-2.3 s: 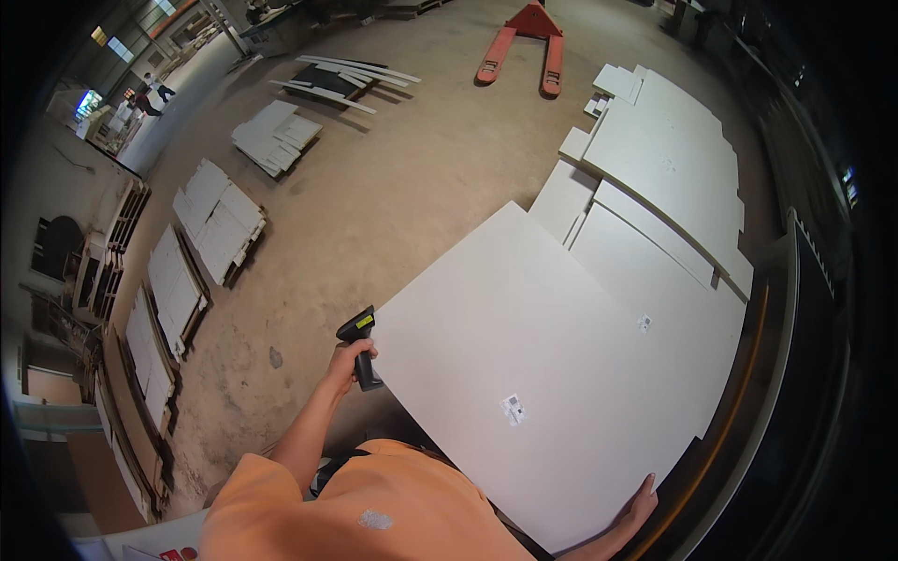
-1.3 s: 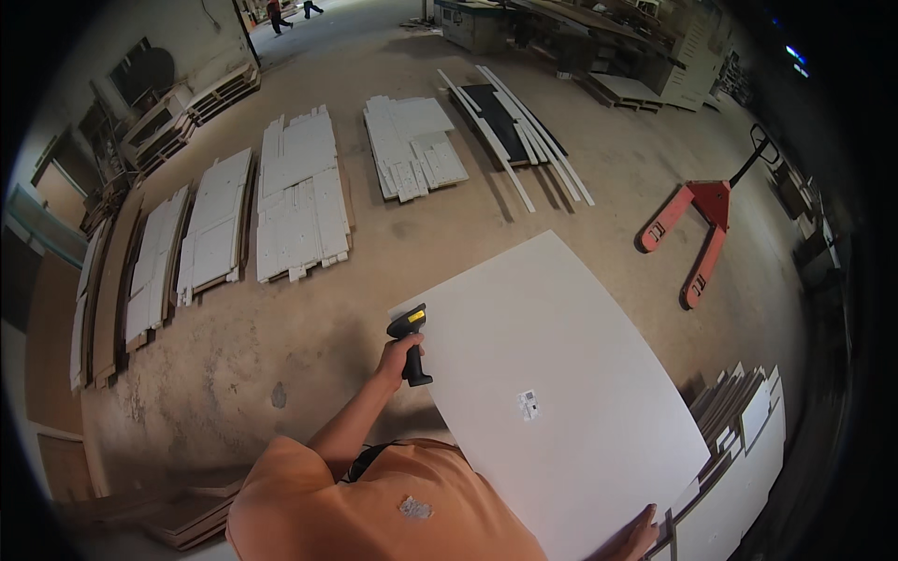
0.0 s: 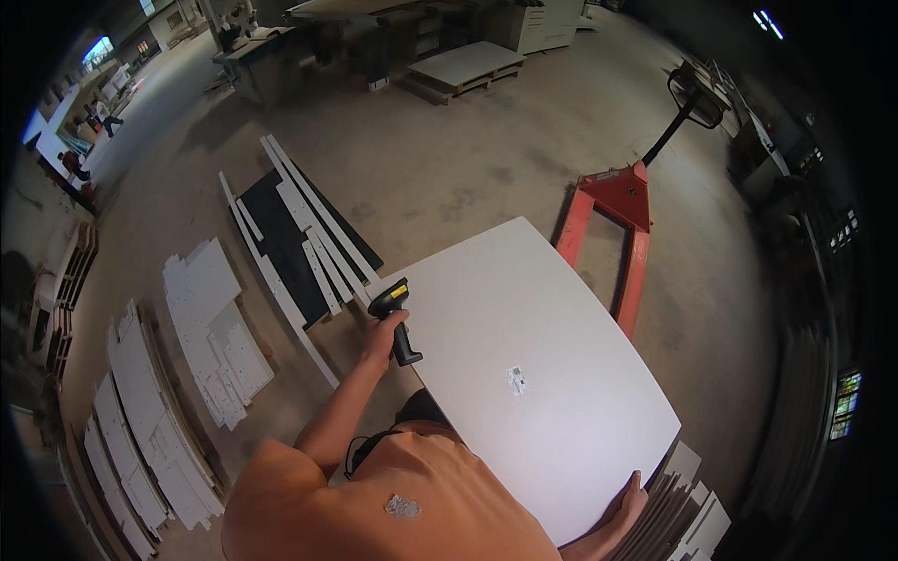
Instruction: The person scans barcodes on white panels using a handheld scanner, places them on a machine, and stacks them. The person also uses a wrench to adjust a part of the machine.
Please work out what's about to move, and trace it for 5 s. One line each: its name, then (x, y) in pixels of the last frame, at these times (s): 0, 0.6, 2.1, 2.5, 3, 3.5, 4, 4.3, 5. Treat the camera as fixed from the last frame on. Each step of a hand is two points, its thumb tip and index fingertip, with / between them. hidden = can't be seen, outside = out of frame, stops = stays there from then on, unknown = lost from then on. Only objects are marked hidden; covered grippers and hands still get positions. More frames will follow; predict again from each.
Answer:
black handheld barcode scanner: (394, 316) (420, 132) (388, 41) (395, 31) (405, 6) hidden hidden hidden hidden
large white panel with label: (530, 367) (520, 175) (418, 24) (417, 19) (410, 14) outside hidden hidden hidden
left hand: (404, 311)/(404, 318) (429, 126)/(427, 137) (387, 38)/(389, 43) (397, 29)/(399, 34) (410, 4)/(404, 10) outside (494, 2)/(483, 4) (526, 54)/(517, 60) outside
right hand: (636, 471)/(632, 491) (634, 269)/(639, 296) (464, 16)/(471, 21) (439, 28)/(432, 18) (419, 26)/(417, 19) (450, 116)/(448, 120) (354, 200)/(353, 201) (347, 274)/(346, 277) (380, 403)/(379, 397)

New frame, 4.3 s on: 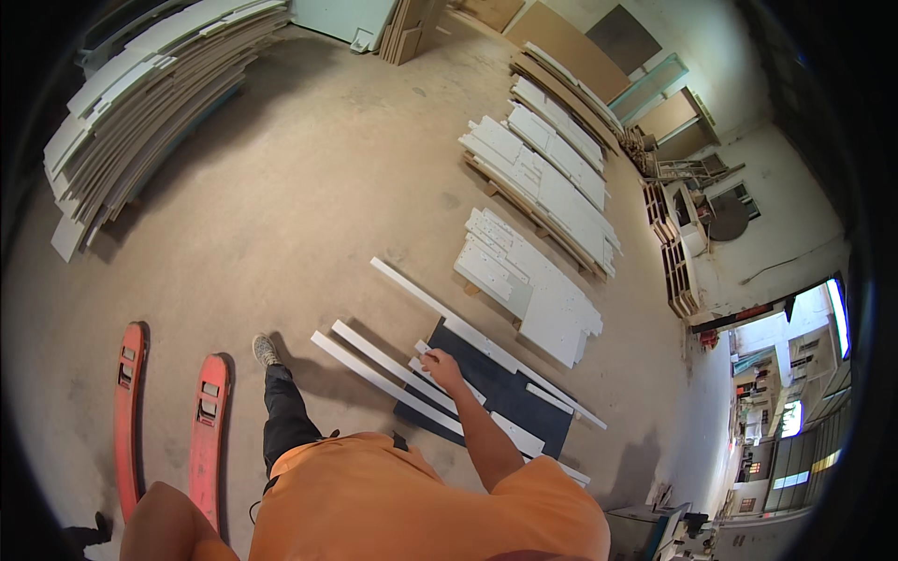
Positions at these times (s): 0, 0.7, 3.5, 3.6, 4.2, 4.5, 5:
black handheld barcode scanner: hidden hidden outside outside (222, 22) (223, 23) (241, 15)
left hand: outside outside outside outside (229, 19)/(223, 25) (231, 20)/(225, 27) (248, 12)/(245, 17)
right hand: (423, 360)/(423, 360) (346, 253)/(350, 261) unknown

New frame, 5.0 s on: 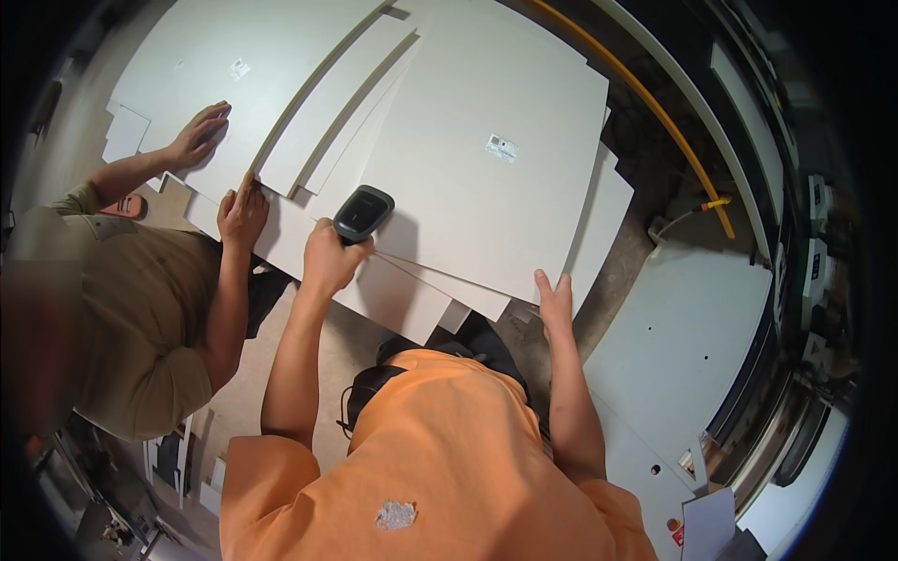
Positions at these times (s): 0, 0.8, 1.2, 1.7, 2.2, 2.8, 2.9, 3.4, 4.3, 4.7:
black handheld barcode scanner: (361, 217) (492, 241) (485, 256) (484, 236) (491, 229) (491, 225) (490, 228) (463, 259) (446, 327) (592, 328)
medium white panel with label: (484, 154) (482, 171) (490, 182) (499, 194) (499, 198) (497, 198) (496, 198) (496, 196) (552, 219) (659, 251)
left hand: (367, 239)/(349, 237) (495, 272)/(476, 266) (483, 288)/(467, 276) (483, 267)/(466, 260) (490, 257)/(473, 254) (493, 255)/(475, 252) (489, 260)/(472, 254) (460, 290)/(443, 294) (457, 348)/(454, 334) (598, 357)/(591, 330)
right hand: (539, 271)/(547, 276) (539, 301)/(546, 302) (549, 302)/(553, 314) (553, 309)/(553, 321) (553, 310)/(551, 322) (554, 312)/(549, 320) (554, 311)/(549, 319) (556, 309)/(551, 313) (614, 267)/(605, 288) (688, 320)/(673, 333)

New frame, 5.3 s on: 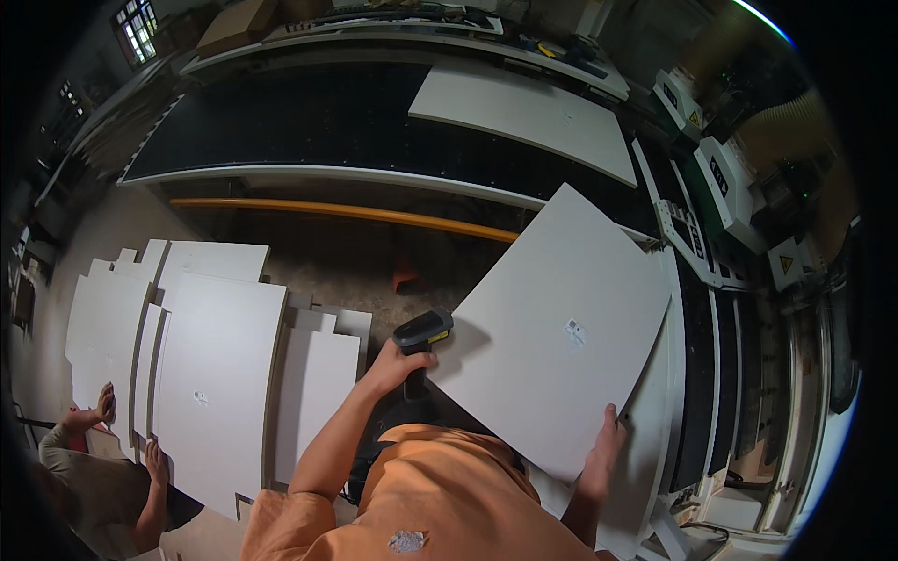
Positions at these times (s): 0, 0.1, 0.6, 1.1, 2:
black handheld barcode scanner: (421, 341) (438, 311) (472, 132) (452, 157) (384, 124)
medium white panel with label: (558, 325) (567, 322) (593, 295) (583, 300) (572, 264)
rectangular white panel with label: (530, 115) (530, 115) (519, 116) (518, 118) (373, 137)
left hand: (433, 358)/(433, 338) (446, 328)/(446, 311) (466, 150)/(452, 146) (438, 165)/(431, 154) (392, 118)/(392, 126)
right hand: (613, 405)/(600, 407) (616, 405)/(604, 406) (632, 367)/(618, 368) (621, 364)/(616, 375) (611, 330)/(609, 337)

